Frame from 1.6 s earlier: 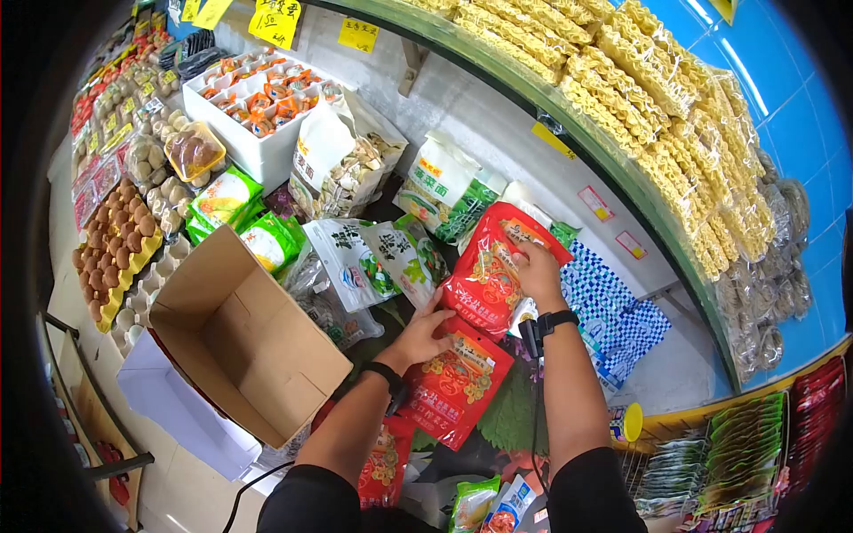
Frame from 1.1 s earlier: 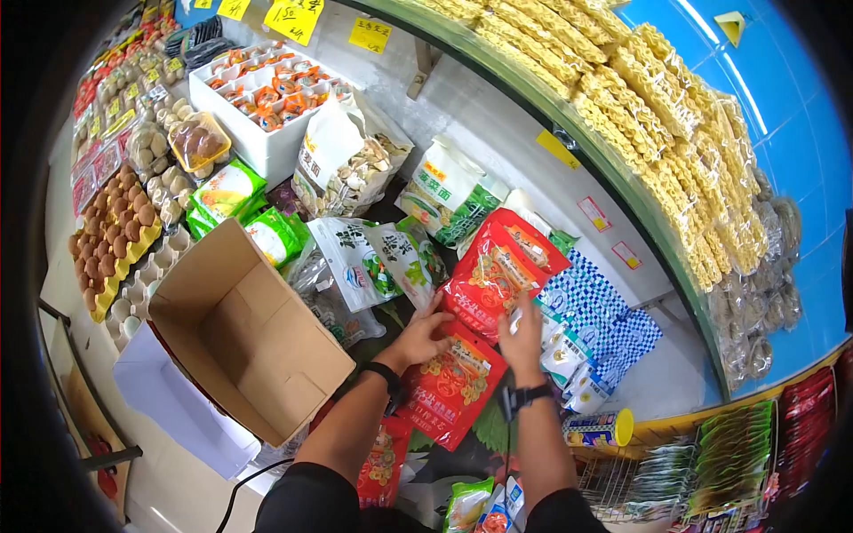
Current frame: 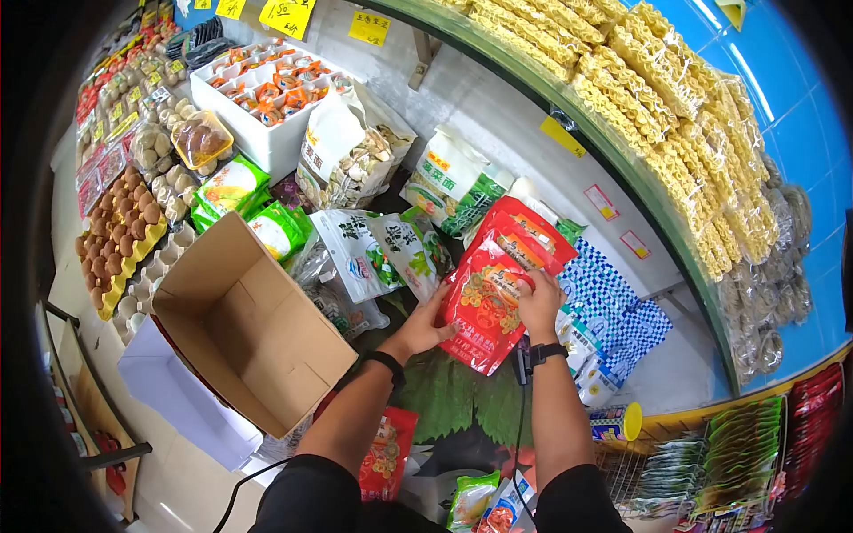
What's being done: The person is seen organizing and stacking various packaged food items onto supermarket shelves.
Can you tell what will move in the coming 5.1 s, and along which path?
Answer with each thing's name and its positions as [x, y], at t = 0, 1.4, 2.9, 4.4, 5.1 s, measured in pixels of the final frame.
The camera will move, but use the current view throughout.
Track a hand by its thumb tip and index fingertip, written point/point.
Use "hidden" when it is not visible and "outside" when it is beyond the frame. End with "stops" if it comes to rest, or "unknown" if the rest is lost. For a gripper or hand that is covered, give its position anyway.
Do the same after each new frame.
red pickle pouch: [485, 306] [479, 306] [485, 317] [471, 277] [471, 277]
red pickle pouch: [386, 453] [386, 453] [468, 414] [463, 353] [476, 346]
left hand: [457, 328]/[446, 285] [451, 329]/[448, 280] [445, 298]/[454, 286] [447, 312]/[448, 302] [447, 324]/[453, 306]
right hand: [519, 283]/[526, 275] [507, 281]/[526, 254] [520, 377]/[519, 377] [471, 372]/[506, 357] [417, 324]/[416, 298]

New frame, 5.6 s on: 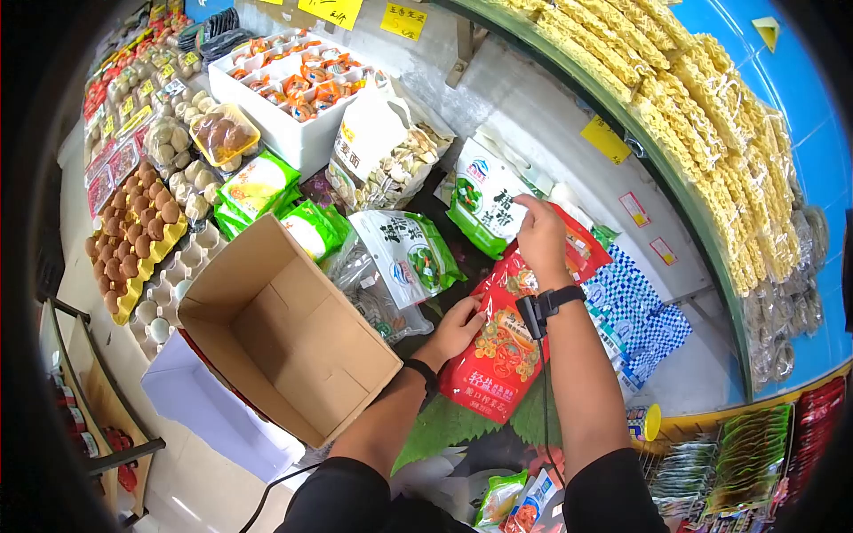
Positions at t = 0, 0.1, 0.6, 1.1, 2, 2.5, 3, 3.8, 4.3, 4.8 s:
red pickle pouch: [496, 353] [494, 351] [493, 352] [490, 352] [492, 355] [495, 353] [492, 357] [482, 365] [487, 360] [493, 356]
white and green vegetable pouch: [490, 200] [489, 197] [486, 199] [477, 196] [477, 232] [493, 232] [479, 205] [502, 181] stops
white and green vegetable pouch: [408, 255] [408, 255] [408, 255] [408, 255] [408, 255] [408, 255] [408, 255] [466, 224] [481, 230] [470, 237]
right hand: [529, 212]/[520, 196] [531, 215]/[522, 200] [520, 215]/[513, 203] [514, 228]/[524, 202] [512, 223]/[503, 202] [518, 203]/[521, 192] [489, 233]/[504, 200] [483, 243]/[481, 246] [507, 245]/[514, 237] [511, 228]/[512, 213]

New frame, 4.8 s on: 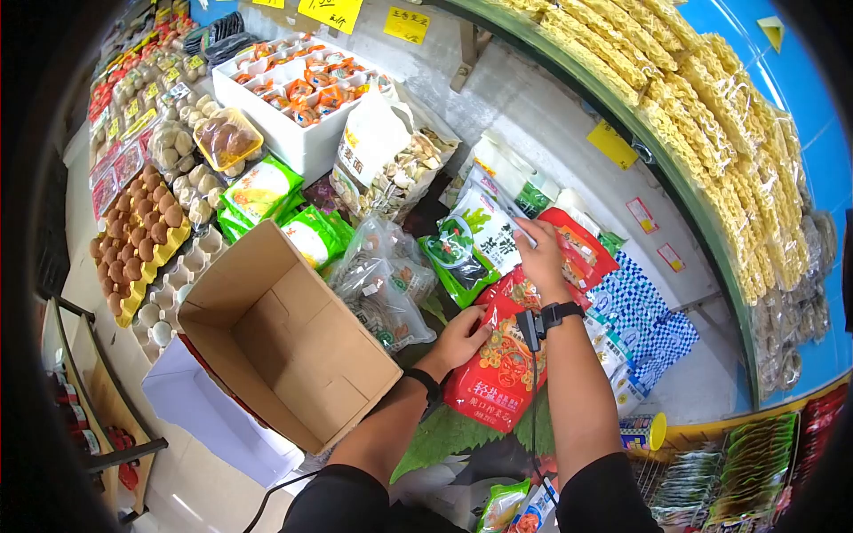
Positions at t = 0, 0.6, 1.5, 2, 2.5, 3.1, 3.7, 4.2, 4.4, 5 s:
white and green vegetable pouch: [475, 244] [475, 243] [455, 249] [467, 237] stops
blue and white radish packet: [536, 509] [536, 509] [536, 509] [536, 509] [545, 531] [545, 530] [542, 528] [543, 528] stops
left hand: [490, 328]/[487, 324] [490, 328]/[487, 322] [490, 328]/[490, 323] [489, 328]/[488, 323] [483, 324]/[479, 325] [456, 394]/[453, 364] [429, 449]/[437, 428] [429, 455]/[440, 441] [428, 453]/[439, 438] [400, 467]/[404, 450]
right hand: [516, 235]/[517, 219] [522, 230]/[514, 213] [500, 242]/[497, 242] [518, 299]/[527, 266] [561, 515]/[575, 496] outside outside/[520, 525] outside/[519, 527] outside/[519, 527] outside/[523, 530]

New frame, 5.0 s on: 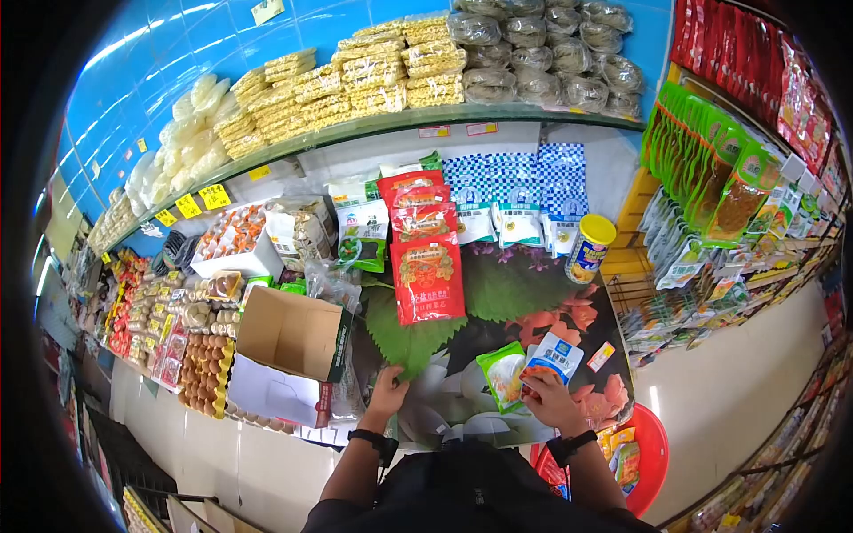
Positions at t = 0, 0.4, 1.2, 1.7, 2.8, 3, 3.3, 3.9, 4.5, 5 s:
small green and yellow packet: [504, 376] [504, 376] [504, 376] [504, 376] [504, 376] [504, 376] [504, 376] [504, 376] [499, 379] [420, 393]
blue and white radish packet: [552, 365] [549, 365] [530, 369] [537, 372] [550, 363] stops
left hand: [406, 384]/[399, 370] [394, 401]/[385, 384] [352, 412]/[351, 400] [363, 410]/[362, 395] [364, 387]/[367, 388] [362, 385]/[367, 387] [362, 387]/[367, 388] [366, 386]/[368, 387] [386, 394]/[383, 387] [412, 381]/[399, 356]
right hand: [527, 399]/[526, 379] [526, 397]/[524, 379] [509, 399]/[518, 373] [543, 404]/[556, 378] [536, 391]/[553, 359] [535, 391]/[552, 359] [535, 390]/[553, 360] [521, 393]/[534, 360] [505, 373]/[511, 341] [445, 374]/[442, 352]

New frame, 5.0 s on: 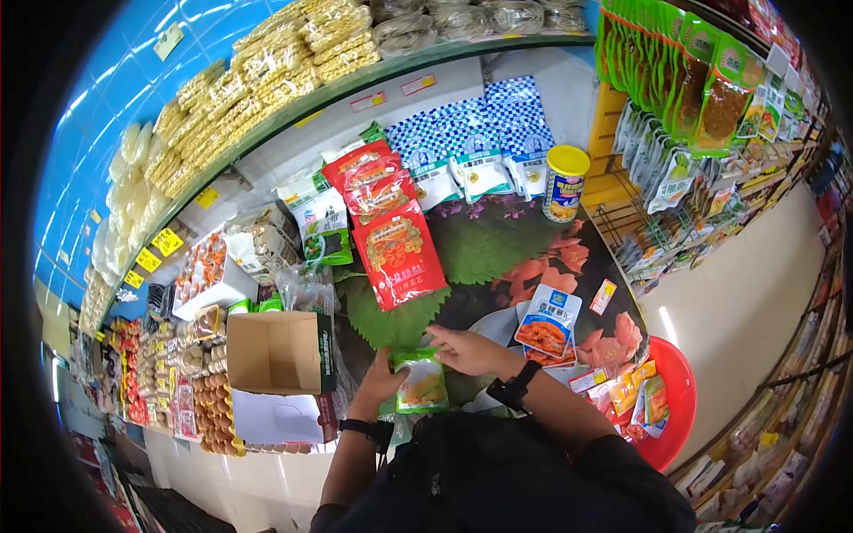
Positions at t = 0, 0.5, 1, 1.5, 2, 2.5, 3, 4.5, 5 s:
blue and white radish packet: hidden hidden [612, 433] [612, 433] [612, 433] [614, 434] [613, 436] [658, 432] [650, 342]
left hand: [408, 369]/[388, 346] [403, 377]/[391, 375] [398, 374]/[388, 376] [465, 330]/[458, 307] [482, 345]/[481, 292] [482, 343]/[485, 289] unknown
right hand: [437, 357]/[429, 333] [553, 368]/[567, 333] [543, 370]/[555, 336] [558, 378]/[566, 344] [615, 409]/[626, 408] [589, 427]/[597, 431] [585, 419]/[584, 428] [658, 443]/[657, 442] [660, 357]/[659, 346]

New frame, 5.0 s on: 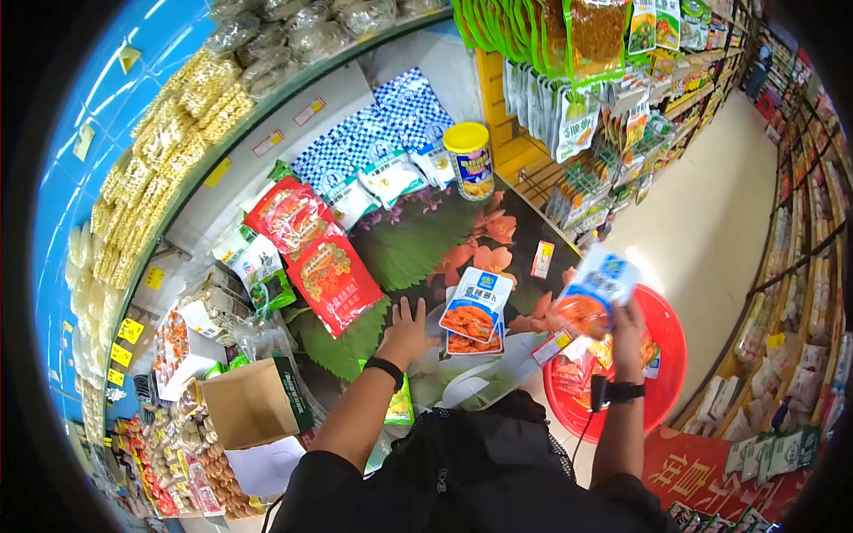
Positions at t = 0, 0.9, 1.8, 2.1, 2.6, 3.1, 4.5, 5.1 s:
blue and white radish packet: [476, 304] hidden hidden [426, 329] [433, 340] [418, 361] stops
blue and white radish packet: [476, 340] [472, 347] hidden hidden [431, 314] [431, 340] stops
blue and white radish packet: [592, 293] [478, 307] [418, 334] [415, 350] [408, 381] [410, 384] [427, 385] [424, 387]
open green cardboard display box: [255, 404] [255, 404] [255, 404] [255, 404] [255, 404] [255, 404] [313, 238] [330, 294]
left hand: [438, 345]/[419, 300] [465, 318]/[455, 316] [409, 351]/[401, 347] [415, 350]/[396, 319] [421, 356]/[409, 343] [286, 358]/[272, 354] [305, 349]/[305, 338] [252, 368]/[256, 340]
right hand: [617, 302]/[612, 292] [492, 319]/[501, 298] [456, 335]/[441, 311] [450, 338]/[432, 317] [452, 360]/[434, 318] [451, 371]/[440, 327] [451, 366]/[446, 327] [451, 363]/[443, 328]

